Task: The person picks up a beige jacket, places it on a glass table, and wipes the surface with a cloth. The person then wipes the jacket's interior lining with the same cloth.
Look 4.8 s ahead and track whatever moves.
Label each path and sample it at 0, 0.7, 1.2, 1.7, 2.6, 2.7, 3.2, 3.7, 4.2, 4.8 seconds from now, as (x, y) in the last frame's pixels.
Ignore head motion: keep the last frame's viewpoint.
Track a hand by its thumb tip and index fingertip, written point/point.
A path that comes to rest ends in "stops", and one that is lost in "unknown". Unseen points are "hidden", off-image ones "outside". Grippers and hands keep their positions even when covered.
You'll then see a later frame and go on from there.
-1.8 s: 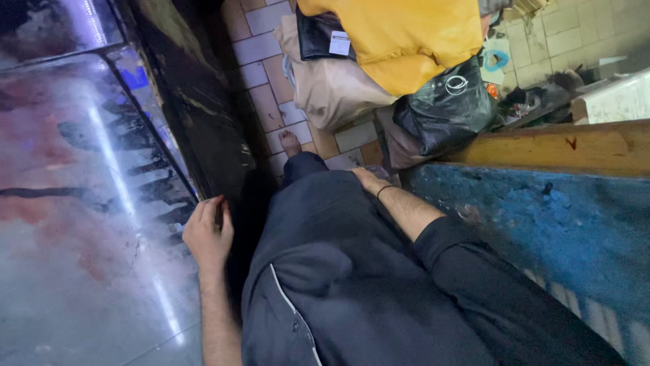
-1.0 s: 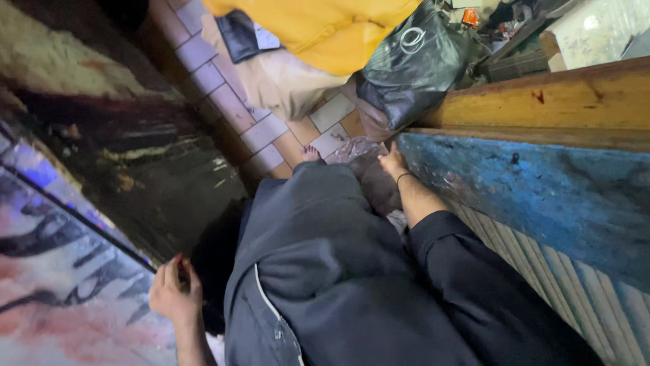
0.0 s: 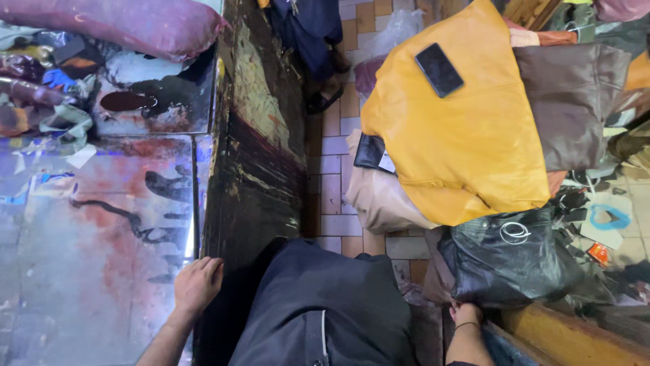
beige leather jacket: (381, 198) (381, 198) (381, 198) (381, 198) (381, 198) (381, 198) (381, 198) (376, 193) (375, 191) (369, 171)
left hand: (223, 265)/(221, 262) (207, 273)/(205, 272) (210, 277)/(209, 275) (229, 276)/(228, 275) (244, 275)/(243, 274) (245, 275)/(244, 275) (245, 273)/(244, 272) (264, 267)/(261, 265) (394, 211)/(401, 226) (416, 198)/(415, 208)
right hand: (470, 292)/(461, 286) (444, 266)/(445, 265) (448, 270)/(449, 271) (479, 259)/(482, 262) (462, 263)/(471, 267) (440, 247)/(452, 247) (443, 197)/(454, 202) (444, 199)/(444, 199) (441, 193)/(431, 195) (373, 152)/(362, 139)

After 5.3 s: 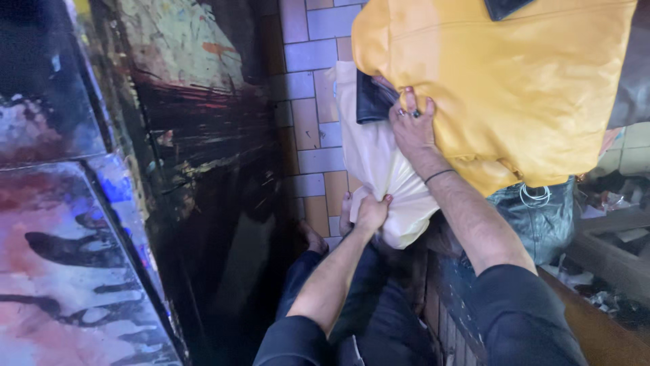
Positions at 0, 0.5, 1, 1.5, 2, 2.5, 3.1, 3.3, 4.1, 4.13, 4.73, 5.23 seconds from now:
beige leather jacket: (384, 173) (294, 286) outside outside outside outside outside outside outside outside outside outside
left hand: (388, 198)/(382, 194) (297, 288)/(297, 282) outside/(256, 364) outside outside outside outside outside outside outside outside outside
right hand: (398, 122)/(397, 110) (404, 149)/(405, 137) (357, 285)/(354, 274) outside outside outside outside outside unknown

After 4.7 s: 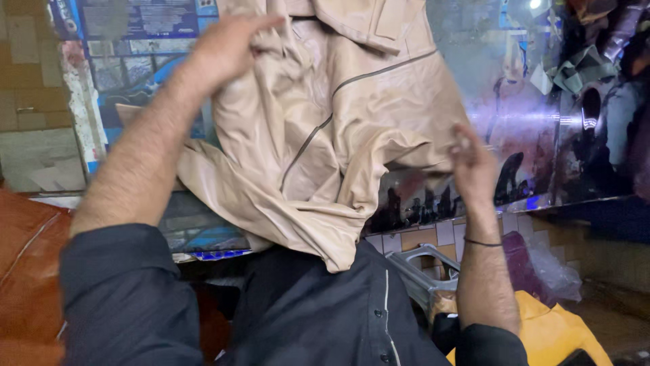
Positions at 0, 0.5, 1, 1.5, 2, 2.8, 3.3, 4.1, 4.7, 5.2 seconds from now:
beige leather jacket: (330, 117) (349, 86) (356, 88) (331, 68) (337, 74) (346, 81) (321, 99) (351, 102) (342, 34) (337, 86)
left hand: (270, 56)/(283, 10) (305, 129)/(314, 83) (282, 240)/(282, 213) (186, 71)/(161, 48) (209, 85)/(197, 64) (209, 55)/(210, 61) (204, 106)/(193, 105) (184, 184)/(178, 160) (192, 15)/(200, 5) (237, 178)/(241, 175)
right hand: (461, 151)/(469, 129) (474, 156)/(499, 141) (435, 147)/(445, 134) (206, 79)/(199, 54) (207, 55)/(211, 43) (237, 68)/(244, 70) (486, 75)/(491, 75) (469, 146)/(467, 135) (513, 114)/(504, 104) (505, 159)/(493, 151)

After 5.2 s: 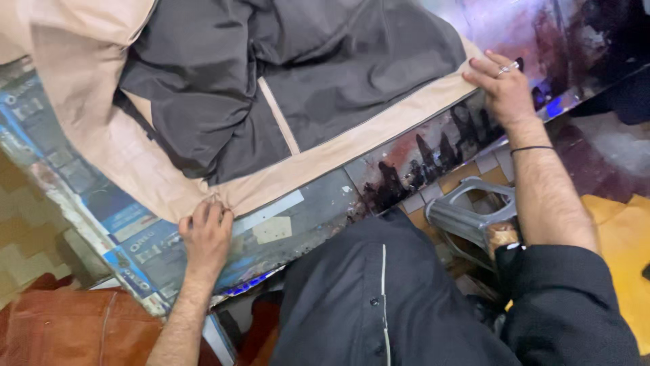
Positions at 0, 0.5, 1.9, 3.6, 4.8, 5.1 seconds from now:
beige leather jacket: (264, 91) (284, 79) (208, 124) (286, 90) stops
small grey-green cloth: hidden hidden outside outside outside (546, 34)
left hand: (218, 216)/(220, 212) (225, 191)/(219, 183) (315, 140)/(265, 141) (319, 98)/(285, 82) (427, 102)/(423, 76) (491, 84)/(489, 66)
right hand: (488, 75)/(469, 73) (485, 40)/(501, 13) (450, 96)/(442, 84) unknown

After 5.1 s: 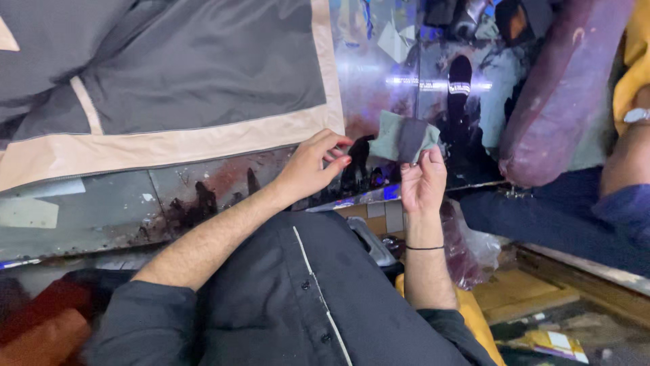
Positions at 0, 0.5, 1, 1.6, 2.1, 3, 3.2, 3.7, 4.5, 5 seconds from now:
small grey-green cloth: (404, 138) (383, 149) (378, 162) (376, 171) (377, 167) (375, 166) (376, 166) (378, 175) (387, 170) (386, 169)
left hand: (345, 162)/(347, 146) (377, 159)/(375, 127) (371, 163)/(374, 138) (379, 148)/(371, 143) (371, 160)/(377, 146) (375, 161)/(370, 142) (373, 157)/(375, 144) (368, 166)/(367, 163) (371, 169)/(370, 166) (365, 180)/(371, 164)
right hand: (427, 150)/(431, 134) (394, 173)/(406, 160) (399, 150)/(398, 146) (385, 163)/(391, 149) (385, 161)/(390, 148) (385, 159)/(393, 149) (387, 160)/(394, 155) (395, 170)/(394, 168) (392, 174)/(396, 169) (393, 186)/(401, 181)

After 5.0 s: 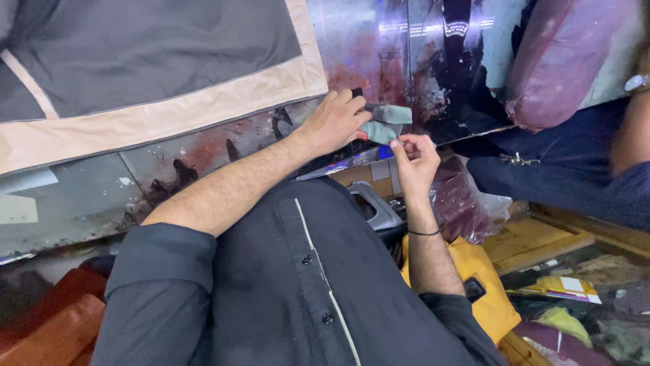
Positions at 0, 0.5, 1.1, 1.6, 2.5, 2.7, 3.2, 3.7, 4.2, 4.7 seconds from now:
left hand: (361, 138)/(366, 120) (361, 140)/(369, 118) (362, 137)/(364, 118) (361, 135)/(360, 125) (359, 125)/(359, 109) (353, 120)/(353, 100) (359, 120)/(358, 112) (358, 122)/(356, 116) (355, 117)/(360, 107) (364, 122)/(373, 116)
right hand: (392, 142)/(401, 136) (406, 121)/(411, 121) (389, 140)/(398, 126) (392, 131)/(397, 131) (348, 160)/(364, 133) (348, 160)/(364, 131) (354, 154)/(363, 132) (381, 130)/(385, 117) (380, 126)/(389, 116) (387, 124)/(396, 118)

